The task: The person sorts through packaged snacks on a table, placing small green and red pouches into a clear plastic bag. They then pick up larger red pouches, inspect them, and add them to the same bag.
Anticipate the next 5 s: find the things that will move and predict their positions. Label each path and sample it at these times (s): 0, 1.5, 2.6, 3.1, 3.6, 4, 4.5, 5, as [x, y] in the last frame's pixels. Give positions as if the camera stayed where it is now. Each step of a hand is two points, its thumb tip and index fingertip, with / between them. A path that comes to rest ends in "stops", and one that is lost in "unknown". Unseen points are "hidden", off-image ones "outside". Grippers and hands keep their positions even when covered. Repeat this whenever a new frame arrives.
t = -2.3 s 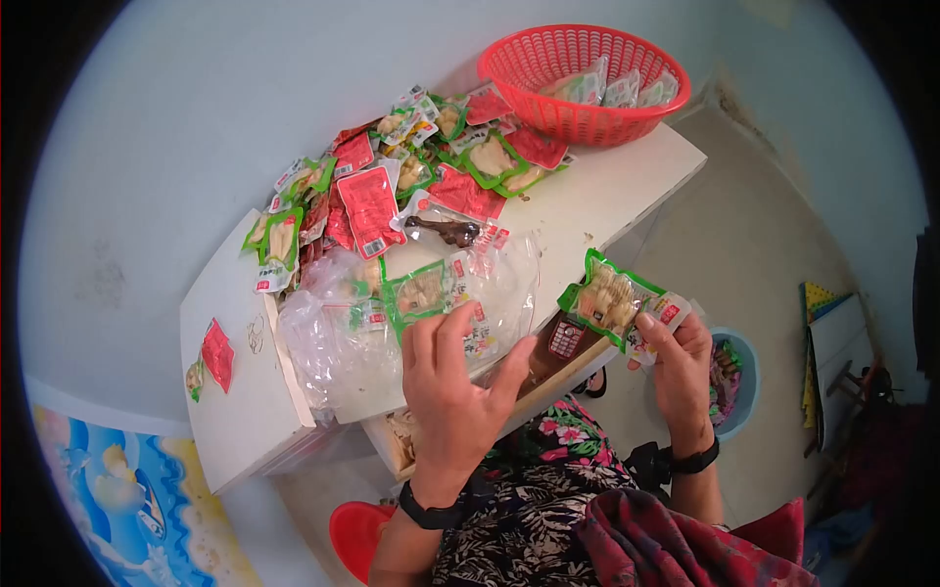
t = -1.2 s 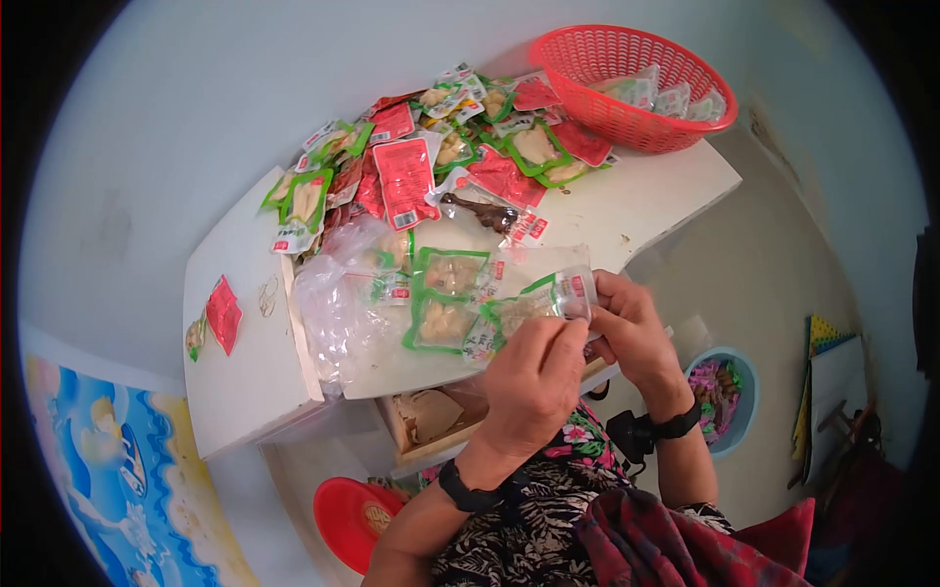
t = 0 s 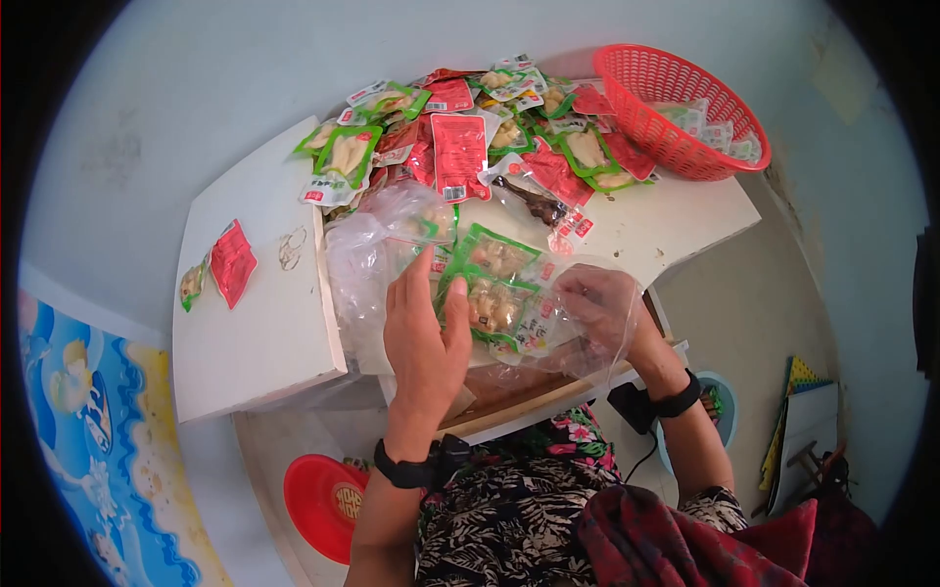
green snack pouch: hidden [582, 146] [658, 205] [649, 248] [654, 254] [689, 290] [653, 312] [577, 282]
clear zip bag with green pouches: [529, 305] [517, 296] [524, 286] [528, 288] [538, 288] [541, 275] [541, 274] [520, 273]
left hand: [457, 286]/[431, 247] [499, 311]/[484, 280] [495, 310]/[481, 277] [495, 309]/[481, 277] [514, 323]/[483, 281] [587, 333]/[571, 307] [566, 318]/[568, 311] [595, 325]/[601, 307]
right hand: [560, 300]/[558, 296] [566, 141]/[568, 150] [679, 227]/[677, 238] [690, 248]/[709, 241] [677, 270]/[683, 250] [704, 297]/[700, 282] [688, 325]/[669, 307] [627, 288]/[608, 279]

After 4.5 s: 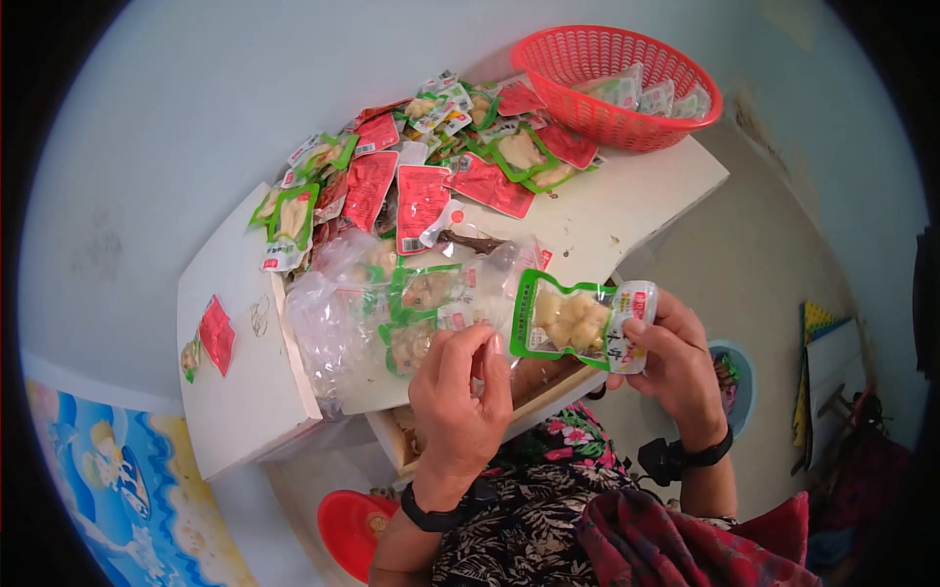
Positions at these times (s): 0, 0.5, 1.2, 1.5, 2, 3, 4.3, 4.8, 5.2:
green snack pouch: [582, 320] [501, 304] [436, 288] [438, 289] [445, 286] [434, 293] stops
clear zip bag with green pouches: [458, 305] [434, 310] [423, 313] [449, 315] [459, 318] [441, 318] [450, 317] [437, 319] [435, 321]
left hand: [493, 342]/[491, 336] [519, 346]/[517, 329] [496, 350]/[492, 327] [398, 347]/[394, 315] [440, 321]/[423, 304] [453, 352]/[366, 305] [452, 357]/[419, 325] [444, 356]/[413, 326] [440, 359]/[405, 328]
right hand: [634, 322]/[613, 305] [555, 298]/[536, 292] [469, 285]/[471, 288] [479, 316]/[465, 281] [473, 332]/[468, 315] [468, 290]/[489, 295] [497, 286]/[529, 241] [465, 316]/[494, 242] [470, 310]/[499, 251]

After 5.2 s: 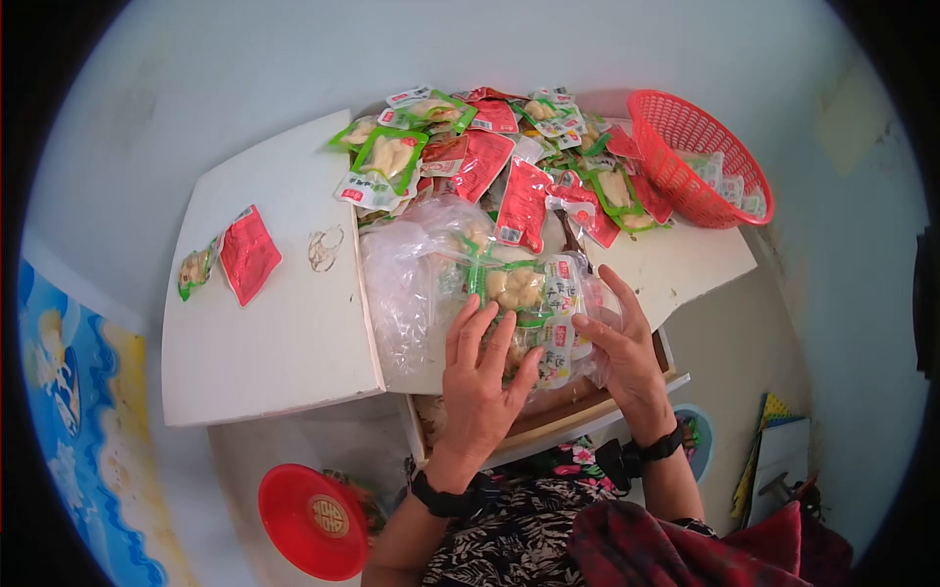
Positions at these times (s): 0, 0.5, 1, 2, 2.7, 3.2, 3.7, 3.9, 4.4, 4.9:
green snack pouch: [529, 351] [565, 315] [589, 294] [590, 293] [591, 296] [584, 294] [584, 295] [585, 295] [582, 294] [578, 302]
clear zip bag with green pouches: [536, 317] [540, 290] [560, 287] [562, 276] [566, 269] [557, 266] stops
left hand: [532, 355]/[514, 315] [535, 371]/[480, 303] [561, 346]/[466, 219] [564, 325]/[544, 278] [563, 320]/[537, 274] [557, 322]/[531, 277] [555, 323]/[530, 276] [556, 324]/[528, 276] [556, 320]/[527, 276] [527, 301]/[511, 270]
right hand: [580, 315]/[601, 271] [592, 263]/[544, 208] [605, 270]/[575, 228] [597, 309]/[613, 232] [590, 297]/[601, 248] [588, 291]/[603, 246] [587, 292]/[604, 245] [589, 292]/[602, 247] [592, 288]/[603, 247] [599, 281]/[604, 248]

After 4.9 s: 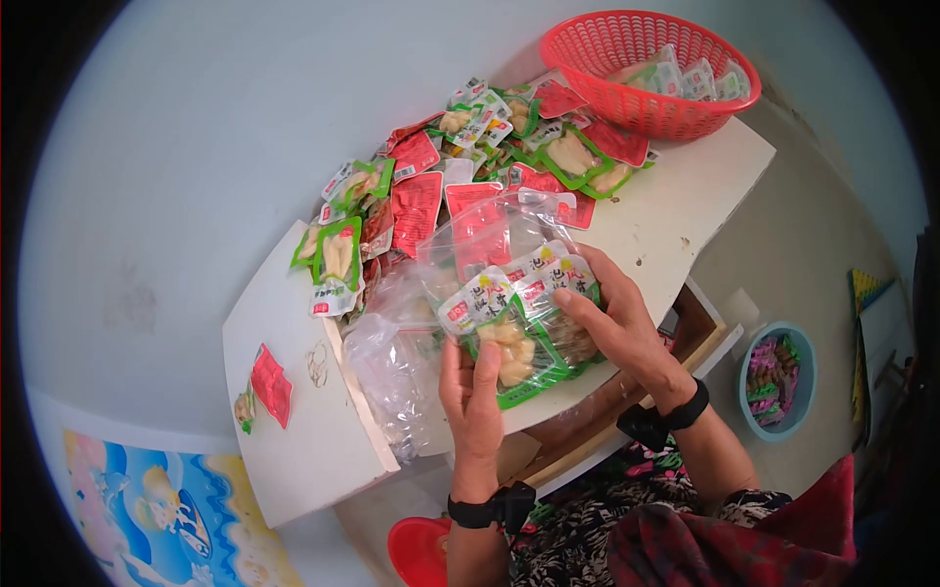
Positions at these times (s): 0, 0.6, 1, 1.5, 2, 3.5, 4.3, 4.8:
clear zip bag with green pouches: [514, 296] [508, 304] [509, 302] [495, 298] [509, 325] [499, 319] [490, 332] [526, 343]
left hand: [491, 347]/[475, 315] [491, 349]/[476, 321] [494, 355]/[481, 322] [502, 380]/[434, 314] [527, 380]/[475, 319] [479, 344]/[455, 304] [389, 313]/[408, 295] [522, 287]/[501, 243]
right hand: [558, 294]/[562, 245] [559, 295]/[559, 248] [554, 318]/[554, 245] [547, 333]/[534, 270] [569, 332]/[545, 295] [561, 259]/[544, 247] [555, 193]/[559, 197] [536, 241]/[540, 228]

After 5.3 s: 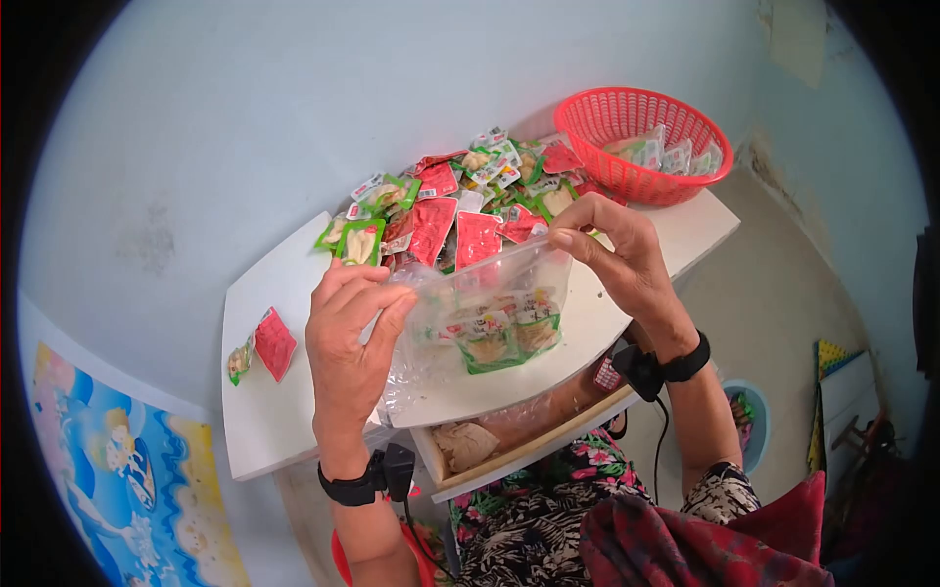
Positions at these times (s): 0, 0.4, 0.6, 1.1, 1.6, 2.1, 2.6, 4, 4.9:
clear zip bag with green pouches: [493, 308] [486, 308] [480, 312] [464, 332] [481, 319] [496, 317] [507, 322] [522, 332] [509, 341]
left hand: [409, 304]/[404, 296] [402, 306]/[397, 303] [396, 303]/[393, 300] [401, 301]/[397, 302] [408, 309]/[403, 300] [458, 313]/[466, 301] [455, 312]/[460, 292] [479, 319]/[468, 313] [512, 371]/[473, 311]
right hand: [555, 239]/[560, 238] [557, 227]/[561, 231] [547, 228]/[551, 227] [469, 286]/[475, 279] [542, 250]/[543, 246] [537, 274]/[530, 252] [552, 299]/[539, 286] [571, 301]/[556, 301] [534, 338]/[539, 318]

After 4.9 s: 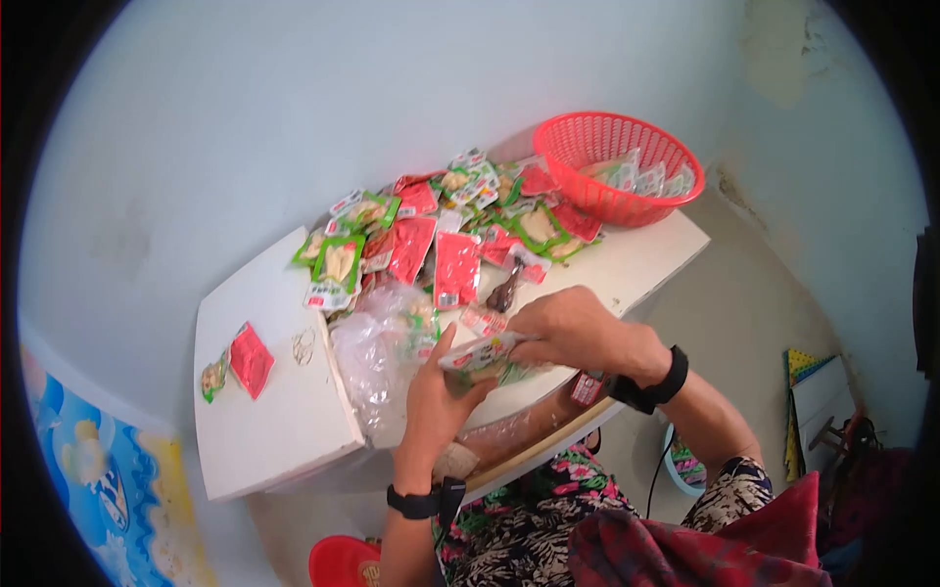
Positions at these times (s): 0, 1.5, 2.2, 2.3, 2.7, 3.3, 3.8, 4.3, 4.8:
clear zip bag with green pouches: [492, 358] [595, 164] stops
empty clear zip bag: hidden hidden hidden hidden [396, 333] [518, 336] [527, 402] [507, 364] [510, 368]
left hand: [496, 387]/[455, 328] [483, 388]/[455, 332] [476, 385]/[471, 359] [469, 386]/[468, 369] [437, 400]/[419, 366] [433, 387]/[403, 347] [477, 383]/[436, 345] [455, 373]/[447, 379] [423, 369]/[413, 358]
right hand: [520, 354]/[523, 334] [601, 163]/[612, 162] [558, 225]/[556, 218] [511, 295]/[503, 288] [431, 338]/[423, 320] [604, 355]/[588, 361] [589, 370]/[586, 343] [561, 370]/[572, 335] [597, 353]/[601, 345]

